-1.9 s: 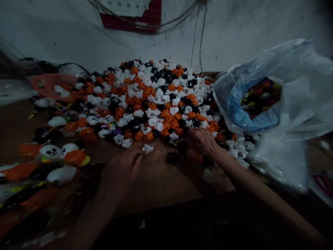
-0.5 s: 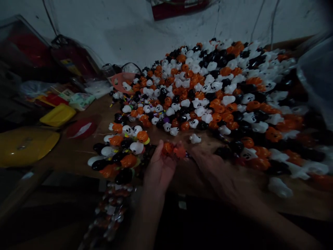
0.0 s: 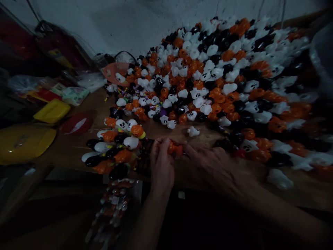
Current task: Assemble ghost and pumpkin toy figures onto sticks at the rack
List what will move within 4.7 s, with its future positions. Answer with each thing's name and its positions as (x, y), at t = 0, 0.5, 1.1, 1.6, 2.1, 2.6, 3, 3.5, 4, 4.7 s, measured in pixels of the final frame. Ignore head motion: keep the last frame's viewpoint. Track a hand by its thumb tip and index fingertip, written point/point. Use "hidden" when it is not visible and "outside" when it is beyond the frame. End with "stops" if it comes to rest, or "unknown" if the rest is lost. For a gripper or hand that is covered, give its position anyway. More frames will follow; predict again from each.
orange pumpkin figure: (171, 147) (176, 149) (168, 149) (113, 125) (113, 134) (116, 135) (111, 135) (119, 134) (111, 132) (116, 136)
candy stick with orange holder: hidden hidden (179, 150) (126, 114) (114, 126) (115, 129) (110, 127) (118, 125) (112, 119) (115, 126)
left hand: (169, 138)/(171, 141) (172, 140)/(177, 146) (164, 139)/(165, 140) (146, 162)/(142, 147) (131, 157)/(131, 148) (131, 157)/(132, 149) (131, 156)/(132, 149) (126, 152)/(126, 145) (141, 157)/(134, 143) (150, 164)/(134, 142)

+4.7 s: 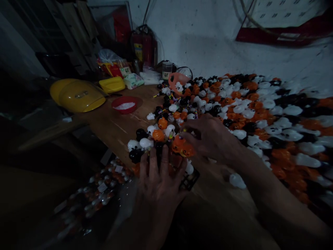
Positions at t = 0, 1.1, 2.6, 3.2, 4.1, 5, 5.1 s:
left hand: (188, 191)/(187, 158) (185, 185)/(183, 157) (178, 160)/(168, 125) (138, 132)/(130, 105) (170, 133)/(172, 129) (153, 121)/(156, 120) (148, 122)/(153, 119)
right hand: (182, 135)/(182, 135) (178, 149)/(168, 138) (204, 129)/(202, 116) (202, 131)/(188, 126) (179, 139)/(183, 142) (168, 137)/(167, 138) (169, 137)/(167, 137)

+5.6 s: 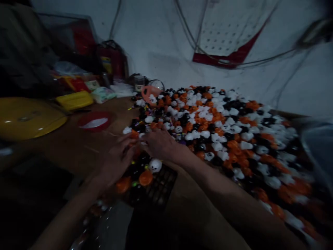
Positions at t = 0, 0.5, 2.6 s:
left hand: (135, 146)/(138, 140) (160, 152)/(161, 140) (153, 207)/(153, 198)
right hand: (147, 144)/(145, 144) (209, 147)/(205, 147) (181, 217)/(178, 224)

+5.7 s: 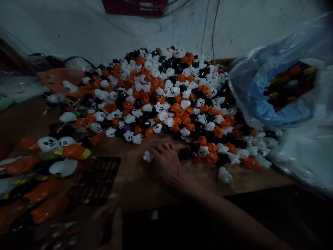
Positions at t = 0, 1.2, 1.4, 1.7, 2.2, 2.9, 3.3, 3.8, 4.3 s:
white ghost figure: (148, 156) (127, 166) (117, 172) (120, 173) (129, 178) (111, 168) (106, 167) (88, 175) (92, 177)
candy stick with black holder: hidden (163, 137) (135, 175) (137, 171) (143, 173) (125, 178) (113, 179) (97, 187) (98, 191)
left hand: (119, 205)/(115, 197) (127, 159)/(132, 158) (119, 163)/(126, 160) (121, 163)/(126, 162) (131, 166)/(138, 168) (86, 206)/(58, 187) (32, 202)/(43, 177) (33, 206)/(41, 179) outside/(3, 188)
right hand: (156, 158)/(151, 153) (167, 147)/(167, 146) (142, 177)/(137, 172) (142, 176)/(139, 166) (146, 179)/(143, 173) (131, 188)/(127, 185) (106, 183)/(105, 179) (94, 186)/(91, 187) (97, 187)/(95, 192)

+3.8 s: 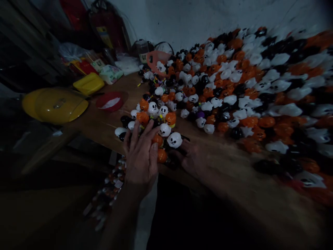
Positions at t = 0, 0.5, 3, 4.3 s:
white ghost on candy stick: hidden hidden (148, 108) (197, 195)
left hand: (155, 145)/(160, 128) (147, 143)/(151, 124) (179, 65)/(175, 76) (224, 163)/(216, 161)
right hand: (174, 150)/(171, 150) (174, 152)/(173, 155) (209, 123)/(202, 109) (225, 171)/(218, 177)

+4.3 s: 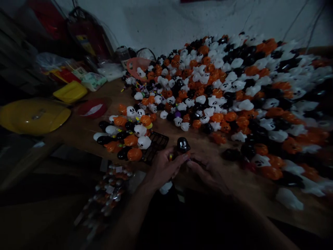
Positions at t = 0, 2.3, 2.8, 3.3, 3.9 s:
black figure on candy stick: (183, 146) hidden hidden (152, 135) (152, 135)
white ghost on candy stick: (166, 185) (155, 169) (154, 162) (167, 229) (181, 227)
left hand: (187, 155)/(185, 154) (162, 157)/(164, 144) (164, 155)/(153, 134) (155, 163)/(185, 168) (169, 158)/(193, 168)

